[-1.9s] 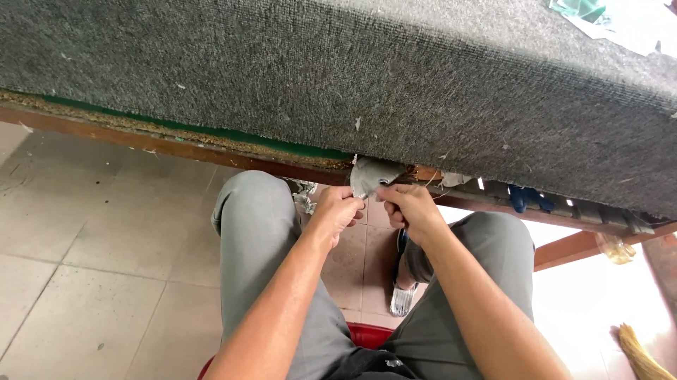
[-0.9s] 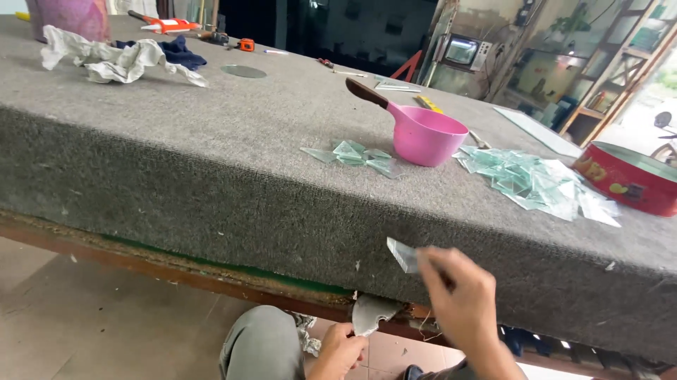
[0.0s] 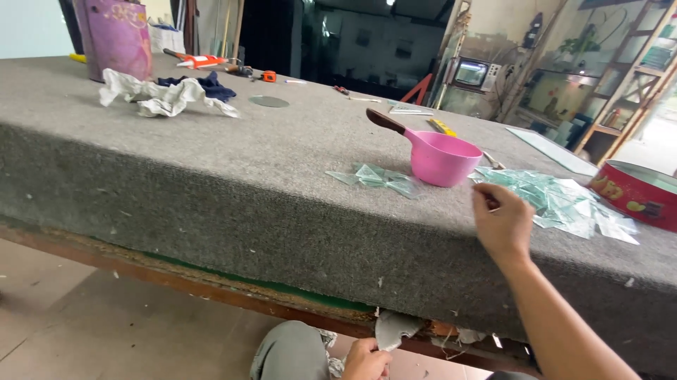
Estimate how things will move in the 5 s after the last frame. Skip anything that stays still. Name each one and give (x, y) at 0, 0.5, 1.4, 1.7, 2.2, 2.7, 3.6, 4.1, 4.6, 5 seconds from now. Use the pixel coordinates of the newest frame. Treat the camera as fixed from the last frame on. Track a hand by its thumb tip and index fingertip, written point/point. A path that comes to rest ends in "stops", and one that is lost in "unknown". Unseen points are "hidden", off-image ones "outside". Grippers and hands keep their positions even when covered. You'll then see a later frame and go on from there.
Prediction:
small triangular glass piece: hidden hidden hidden (527, 197) (530, 217) (519, 199) (393, 334) (395, 336) (403, 335) (387, 335)
right hand: (476, 195)/(474, 186) (575, 208)/(570, 199) (506, 203)/(529, 189) (516, 201)/(520, 196) (528, 196)/(527, 197) (517, 198)/(509, 192) (403, 341)/(395, 341) (405, 353)/(400, 355) (413, 341)/(411, 332) (385, 351)/(387, 335)

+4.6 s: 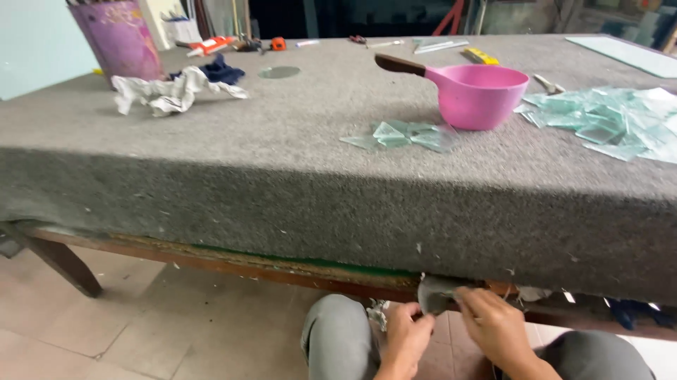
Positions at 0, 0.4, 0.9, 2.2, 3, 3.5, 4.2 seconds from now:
small triangular glass piece: (449, 297) (433, 296) (440, 290) (458, 286) (442, 296) (431, 299) (432, 297)
right hand: (460, 302)/(457, 293) (433, 312)/(434, 295) (452, 304)/(442, 297) (465, 291)/(459, 288) (447, 295)/(446, 294) (454, 315)/(431, 303) (448, 306)/(435, 297)

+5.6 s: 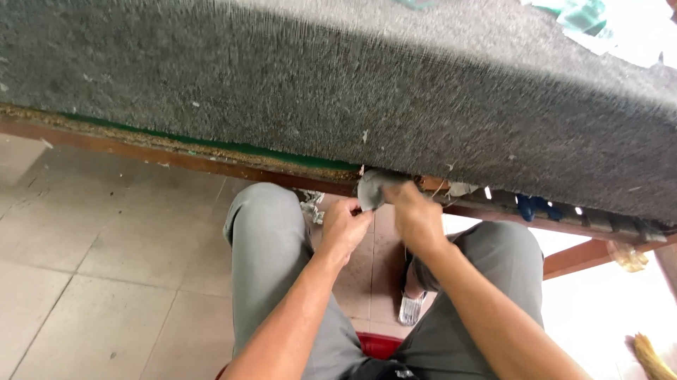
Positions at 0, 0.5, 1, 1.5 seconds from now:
small triangular glass piece: (384, 190) (405, 186) stops
right hand: (398, 199)/(389, 194) (409, 194)/(405, 193) (407, 194)/(401, 188) (404, 191)/(406, 193)

